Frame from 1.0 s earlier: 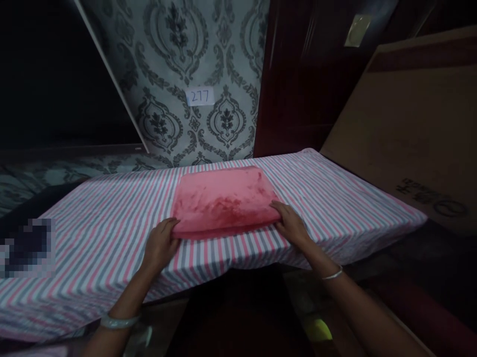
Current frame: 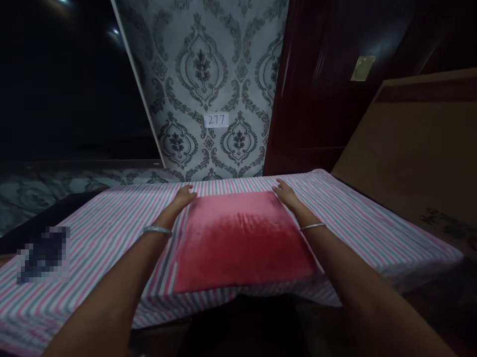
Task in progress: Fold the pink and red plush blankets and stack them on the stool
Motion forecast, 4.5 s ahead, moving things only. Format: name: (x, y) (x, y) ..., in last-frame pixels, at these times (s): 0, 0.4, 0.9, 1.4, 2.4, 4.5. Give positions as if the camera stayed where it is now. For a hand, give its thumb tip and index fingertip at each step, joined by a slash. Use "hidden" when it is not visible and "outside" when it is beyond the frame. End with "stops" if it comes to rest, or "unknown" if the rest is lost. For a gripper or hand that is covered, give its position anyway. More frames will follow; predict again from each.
pink and red plush blanket: (240, 236) (238, 234) (238, 234) (238, 234) (238, 234) (234, 219)
left hand: (203, 190)/(200, 185) (223, 211)/(218, 200) (209, 213)/(203, 203) (226, 247)/(225, 226) (235, 272)/(237, 245) unknown
right hand: (269, 184)/(268, 180) (249, 208)/(250, 199) (256, 210)/(256, 202) (250, 240)/(247, 224) (252, 260)/(246, 239) (286, 221)/(283, 220)

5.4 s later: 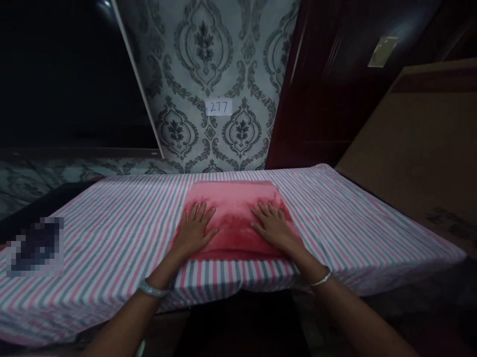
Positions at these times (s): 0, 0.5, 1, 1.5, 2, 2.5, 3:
left hand: (217, 227)/(214, 208) (216, 228)/(214, 209) (221, 191)/(217, 184) (220, 192)/(215, 186) (228, 213)/(228, 199) (216, 249)/(216, 224) (184, 247)/(200, 226)
right hand: (250, 219)/(250, 205) (255, 197)/(257, 188) (236, 198)/(239, 188) (253, 189)/(255, 187) (247, 211)/(248, 197) (258, 241)/(257, 221) (287, 251)/(272, 228)

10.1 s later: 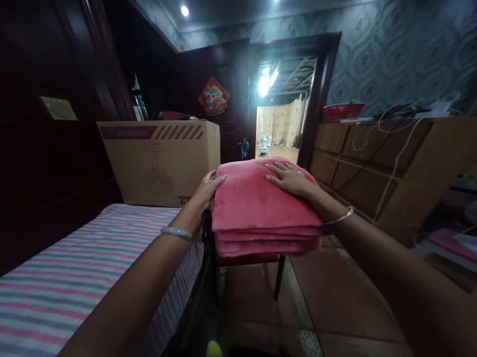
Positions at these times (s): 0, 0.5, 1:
left hand: (228, 176)/(222, 171) (228, 173)/(222, 168) (259, 188)/(253, 177)

